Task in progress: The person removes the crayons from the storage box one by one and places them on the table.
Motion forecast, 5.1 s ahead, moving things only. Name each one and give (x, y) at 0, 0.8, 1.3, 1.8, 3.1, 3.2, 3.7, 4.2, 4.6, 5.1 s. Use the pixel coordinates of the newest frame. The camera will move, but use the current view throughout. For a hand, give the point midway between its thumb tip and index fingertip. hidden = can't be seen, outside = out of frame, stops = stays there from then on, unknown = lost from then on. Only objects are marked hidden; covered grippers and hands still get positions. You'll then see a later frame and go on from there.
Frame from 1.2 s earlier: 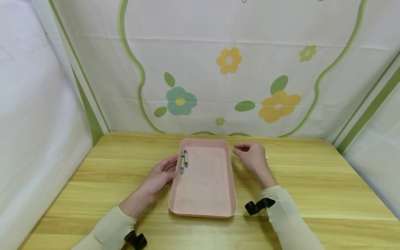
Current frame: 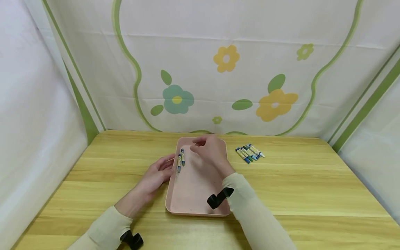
dark teal crayon with yellow wrapper: (182, 157) (182, 157) (182, 157) (182, 156) (184, 155) (184, 155) (185, 153) (185, 144) (186, 142) (189, 139)
right hand: (191, 145) (183, 151) (181, 155) (180, 157) (183, 158) (183, 158) (182, 154) (183, 145) (185, 142) (188, 141)

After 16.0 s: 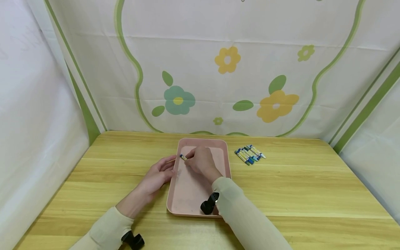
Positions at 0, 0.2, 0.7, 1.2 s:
blue crayon with yellow wrapper: (186, 159) (185, 159) (186, 155) (190, 151)
right hand: (184, 162) (184, 162) (186, 157) (189, 153)

